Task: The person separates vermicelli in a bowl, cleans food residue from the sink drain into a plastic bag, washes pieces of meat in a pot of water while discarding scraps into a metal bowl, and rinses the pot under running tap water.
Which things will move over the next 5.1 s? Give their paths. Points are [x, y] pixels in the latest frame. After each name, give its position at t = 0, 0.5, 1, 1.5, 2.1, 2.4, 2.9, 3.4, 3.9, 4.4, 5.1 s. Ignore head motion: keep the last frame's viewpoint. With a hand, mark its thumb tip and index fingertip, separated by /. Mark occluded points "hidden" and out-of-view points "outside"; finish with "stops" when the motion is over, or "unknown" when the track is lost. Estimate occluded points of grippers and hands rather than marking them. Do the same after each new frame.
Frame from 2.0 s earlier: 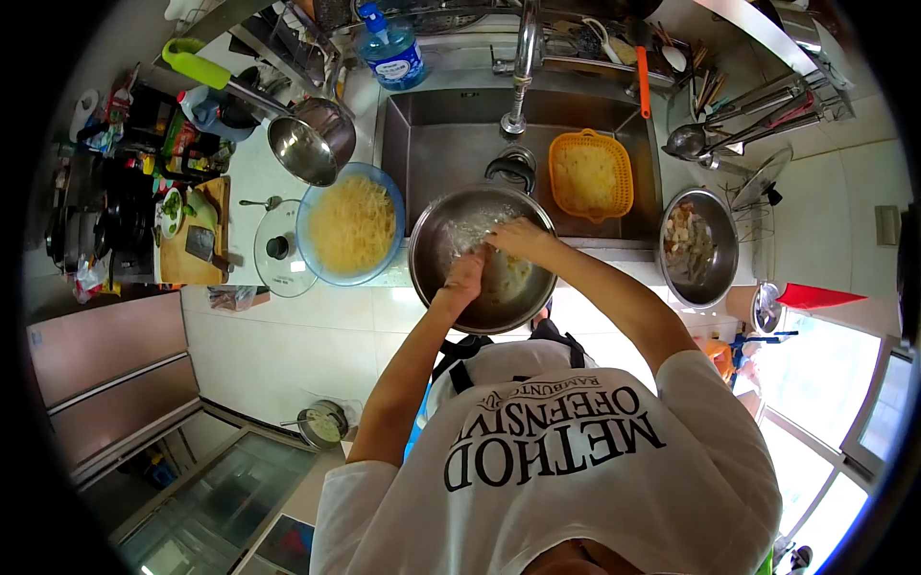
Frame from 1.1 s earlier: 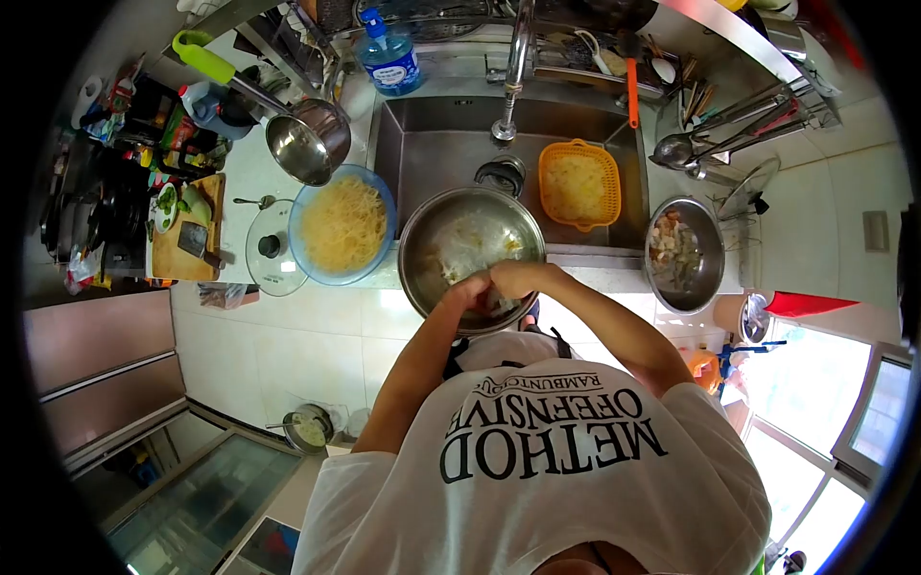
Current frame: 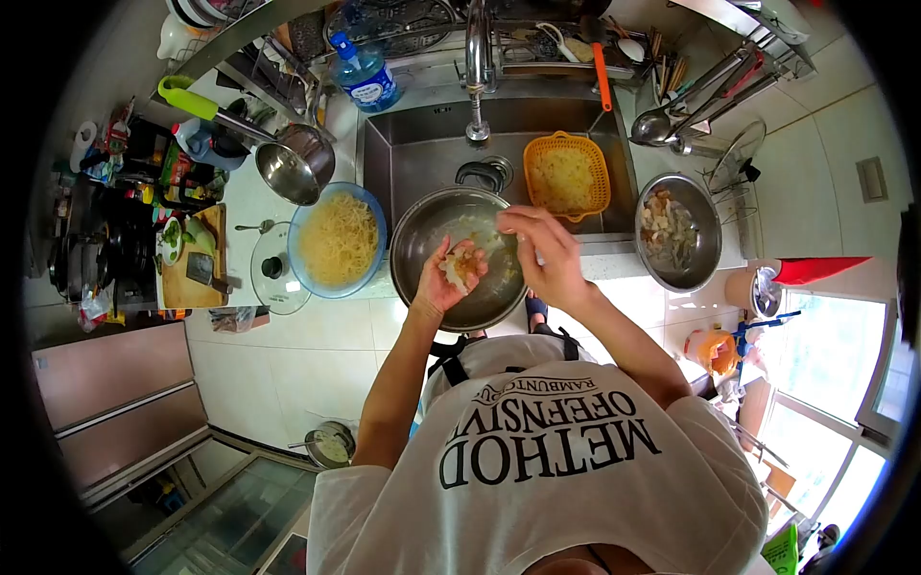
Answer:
handful of pale meat pieces: [459, 267] [456, 273] hidden hidden [677, 231] [682, 230] hidden hidden hidden hidden hidden
left hand: [444, 236]/[468, 242] [445, 240]/[446, 255] [437, 238]/[444, 241] [434, 247]/[443, 253] [663, 208]/[671, 221] [678, 206]/[670, 214] [498, 241]/[504, 236] [445, 279]/[453, 250] [470, 300]/[477, 286] [490, 270]/[499, 283] [511, 269]/[517, 279]
right hand: [520, 235]/[507, 220] [490, 266]/[482, 255] [455, 283]/[449, 252] [458, 290]/[448, 267] [683, 248]/[686, 233] [717, 243]/[717, 232] [567, 252]/[561, 239] [475, 238]/[459, 228] [498, 287]/[498, 285] [495, 289]/[494, 288] [499, 302]/[482, 291]

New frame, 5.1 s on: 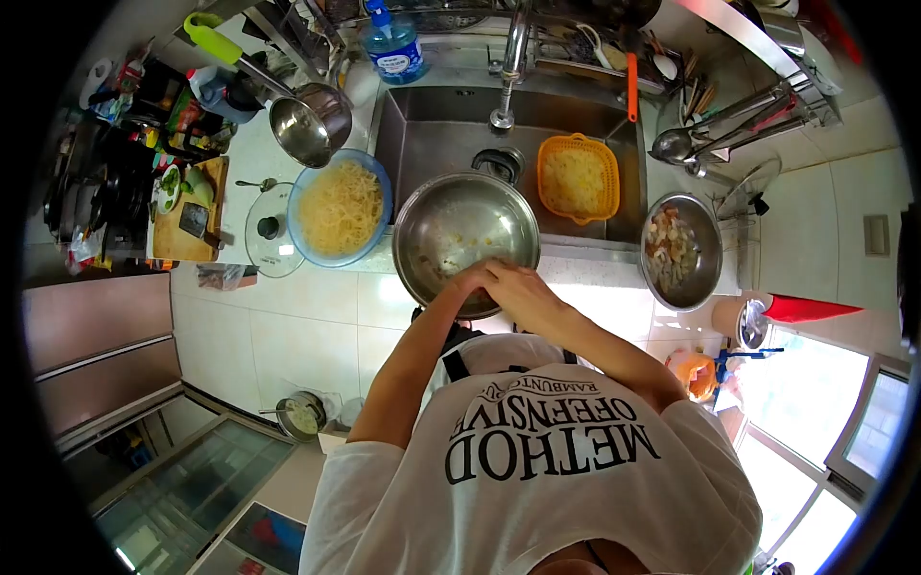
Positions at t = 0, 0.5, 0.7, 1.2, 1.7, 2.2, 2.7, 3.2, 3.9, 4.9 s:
handful of pale meat pieces: hidden [498, 258] [487, 247] [479, 242] [465, 228] hidden hidden hidden hidden hidden
left hand: [513, 262]/[518, 273] [499, 243]/[506, 249] [482, 229]/[493, 236] [467, 220]/[476, 232] [451, 171]/[449, 213] [652, 220]/[640, 220] [682, 192]/[707, 218] [445, 264]/[451, 262] [438, 265]/[437, 237] [490, 285]/[498, 276]
right hand: [501, 294]/[485, 279] [518, 292]/[503, 272] [504, 278]/[485, 261] [525, 253]/[515, 240] [570, 279]/[563, 269] [592, 294]/[588, 282] [619, 291]/[616, 282] [517, 259]/[508, 240] [449, 229]/[436, 223] [510, 274]/[509, 272]

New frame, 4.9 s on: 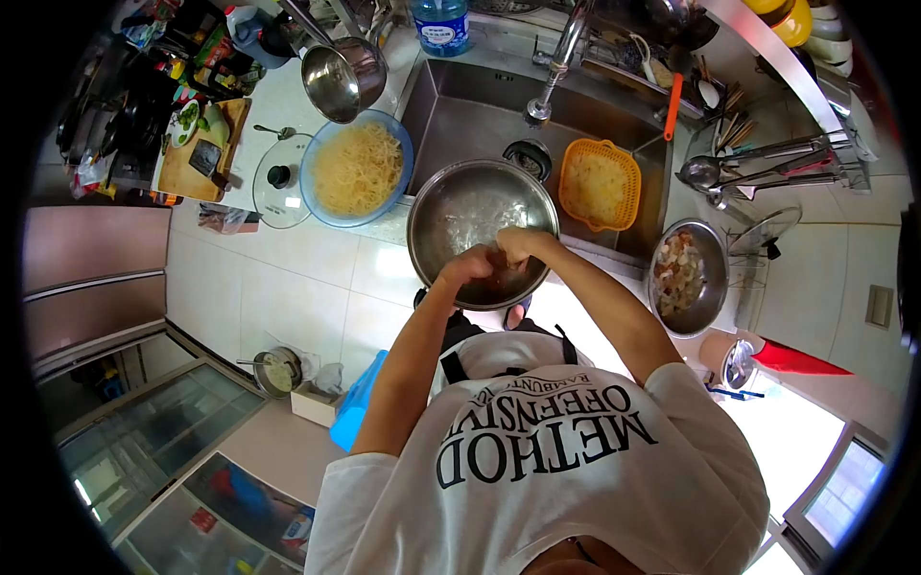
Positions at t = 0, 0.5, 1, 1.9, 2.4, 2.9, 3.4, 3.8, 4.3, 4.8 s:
small bunch of meat scraps: hidden hidden [511, 261] [454, 247] [460, 259] [470, 237] hidden hidden hidden hidden
left hand: [494, 274]/[504, 266] [515, 252]/[521, 268] [519, 234]/[533, 247] [458, 214]/[450, 233] [454, 231]/[463, 237] [461, 201]/[458, 224] [505, 198]/[488, 229] [688, 220]/[670, 234] [711, 325]/[738, 304] [430, 274]/[409, 261]
right hand: [516, 266]/[515, 264] [511, 268]/[516, 264] [527, 243]/[517, 234] [501, 272]/[499, 267] [514, 274]/[511, 277] [526, 254]/[517, 231] [537, 308]/[527, 287] [571, 318]/[570, 299] [583, 310]/[584, 287] [536, 279]/[533, 278]

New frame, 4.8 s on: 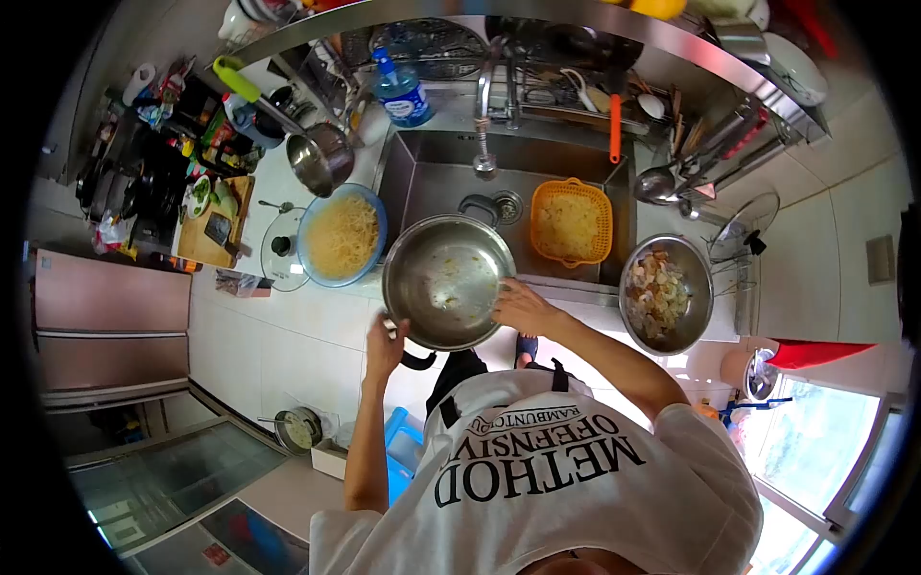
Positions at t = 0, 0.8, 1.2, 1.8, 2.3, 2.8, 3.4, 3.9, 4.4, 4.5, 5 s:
steel pot with black handles: [449, 283] [440, 246] [453, 233] [469, 246] [460, 216] [460, 204] [462, 202] [462, 201] [465, 212] stops
left hand: [406, 322]/[388, 312] [396, 267]/[407, 270] [416, 259]/[431, 268] [424, 263]/[439, 277] [427, 243]/[428, 241] [436, 233]/[433, 230] [438, 240]/[434, 236] [440, 240]/[433, 236] [440, 241]/[437, 243] [434, 235]/[429, 243] [486, 186]/[490, 184]
right hand: [505, 318]/[502, 318] [405, 244]/[446, 230] [381, 199]/[426, 191] [404, 194]/[452, 203] [492, 189]/[499, 200] [499, 122]/[498, 121] [466, 98]/[474, 100] [470, 126]/[472, 107] [499, 184]/[502, 176] [504, 187]/[506, 180] [513, 190]/[520, 184]

